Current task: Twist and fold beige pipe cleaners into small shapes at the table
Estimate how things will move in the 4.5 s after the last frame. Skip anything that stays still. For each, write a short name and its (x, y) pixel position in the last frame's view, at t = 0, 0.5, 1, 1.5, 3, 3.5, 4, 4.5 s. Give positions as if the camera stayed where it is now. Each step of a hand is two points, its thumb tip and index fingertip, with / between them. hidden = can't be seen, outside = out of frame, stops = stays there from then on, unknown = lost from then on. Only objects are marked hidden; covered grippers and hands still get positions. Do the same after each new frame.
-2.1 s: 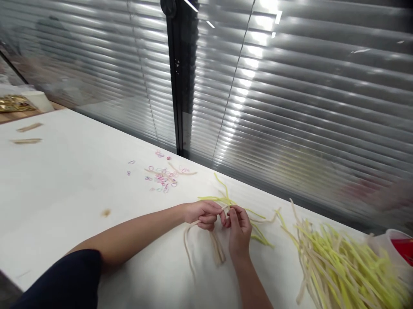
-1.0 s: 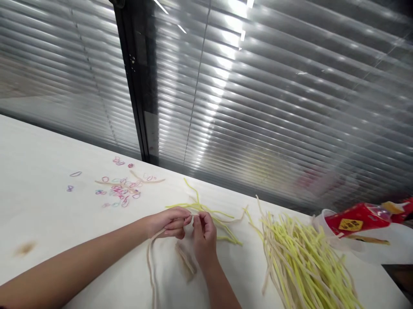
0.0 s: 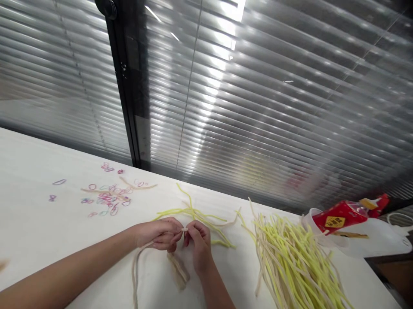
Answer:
beige pipe cleaner: (141, 248) (145, 247) (144, 247) (144, 248) (147, 250) (146, 248) (158, 235) (171, 230)
right hand: (189, 225)/(187, 239) (189, 231)/(191, 239) (189, 233)/(191, 242) (187, 235)/(190, 243) (187, 234)/(191, 240) (192, 224)/(192, 233) (190, 221)/(185, 221) (165, 249)/(168, 233)

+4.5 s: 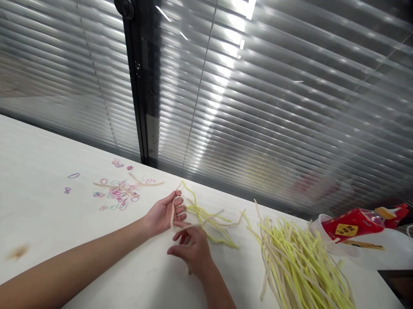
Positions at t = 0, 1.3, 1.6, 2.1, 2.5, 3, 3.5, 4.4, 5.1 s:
beige pipe cleaner: (177, 227) (191, 228) (191, 227) (190, 221) (189, 217) (191, 219) (201, 227) (205, 214) (201, 217)
left hand: (178, 193)/(179, 195) (184, 200)/(183, 203) (184, 201)/(186, 199) (182, 202)/(186, 197) (183, 202)/(185, 200) (180, 196)/(181, 197) (185, 204)/(183, 207) (191, 223)/(188, 223) (194, 232)/(187, 238)
right hand: (171, 245)/(174, 229) (197, 221)/(190, 217) (197, 221)/(188, 220) (194, 222)/(185, 227) (193, 223)/(186, 232) (192, 223)/(195, 213) (190, 224)/(196, 216) (198, 221)/(194, 221) (201, 219)/(196, 226)

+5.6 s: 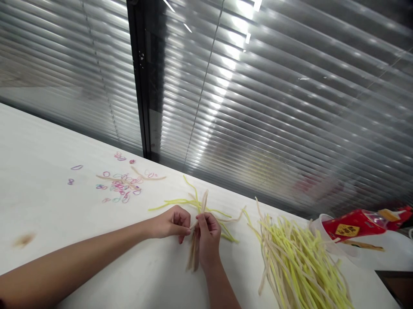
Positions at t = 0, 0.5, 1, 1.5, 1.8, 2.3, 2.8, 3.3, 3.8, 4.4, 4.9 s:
beige pipe cleaner: (201, 213) (201, 221) (202, 224) (202, 225) (202, 227) (202, 227) (204, 228) (208, 212) (209, 212) (206, 210) (199, 209)
left hand: (192, 233)/(183, 236) (187, 240)/(182, 240) (185, 242)/(181, 241) (185, 243)/(181, 243) (185, 244)/(181, 245) (185, 244)/(181, 244) (185, 245)/(182, 246) (195, 223)/(189, 226) (196, 210)/(193, 214) (191, 207)/(191, 205) (190, 206)/(189, 207)
right hand: (202, 214)/(198, 221) (206, 213)/(201, 221) (209, 213)/(203, 224) (215, 211)/(207, 220) (217, 209)/(209, 217) (218, 211)/(211, 220) (221, 212)/(214, 222) (210, 210)/(206, 206) (210, 210)/(211, 204) (206, 212)/(205, 207) (204, 216)/(201, 203)

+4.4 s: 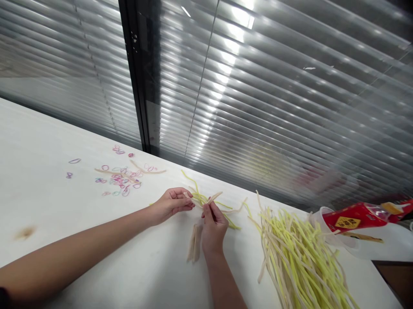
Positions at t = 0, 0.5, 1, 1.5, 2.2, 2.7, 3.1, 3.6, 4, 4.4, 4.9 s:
beige pipe cleaner: (206, 203) (199, 202) (194, 199) (192, 199) (196, 201) (195, 202) (195, 202) (196, 201) (195, 202) (195, 202) (198, 202)
right hand: (206, 205)/(206, 200) (204, 209)/(201, 196) (203, 214)/(196, 198) (203, 215)/(193, 199) (201, 209)/(200, 203) (202, 210)/(196, 205) (202, 209)/(196, 207) (201, 209)/(198, 203) (200, 210)/(196, 205) (200, 211)/(196, 204) (205, 210)/(209, 201)

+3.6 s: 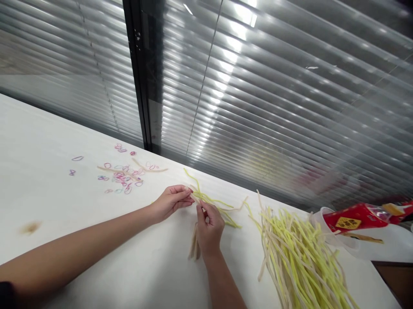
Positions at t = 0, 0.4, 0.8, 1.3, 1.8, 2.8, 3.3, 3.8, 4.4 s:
beige pipe cleaner: (197, 200) (196, 200) (196, 200) (200, 200) (185, 197) (188, 209) (188, 216) (188, 216) (193, 212)
left hand: (191, 191)/(191, 195) (191, 194)/(191, 196) (191, 196)/(192, 197) (191, 195)/(191, 195) (188, 191)/(190, 192) (194, 208)/(192, 209) (191, 208)/(191, 210) (191, 207)/(186, 208) (192, 209)/(191, 209)
right hand: (202, 207)/(199, 202) (202, 208)/(198, 204) (201, 210)/(197, 203) (206, 208)/(210, 200) (199, 229)/(198, 227) (195, 227)/(195, 218) (189, 227)/(185, 225) (187, 228)/(185, 225) (192, 224)/(189, 219)

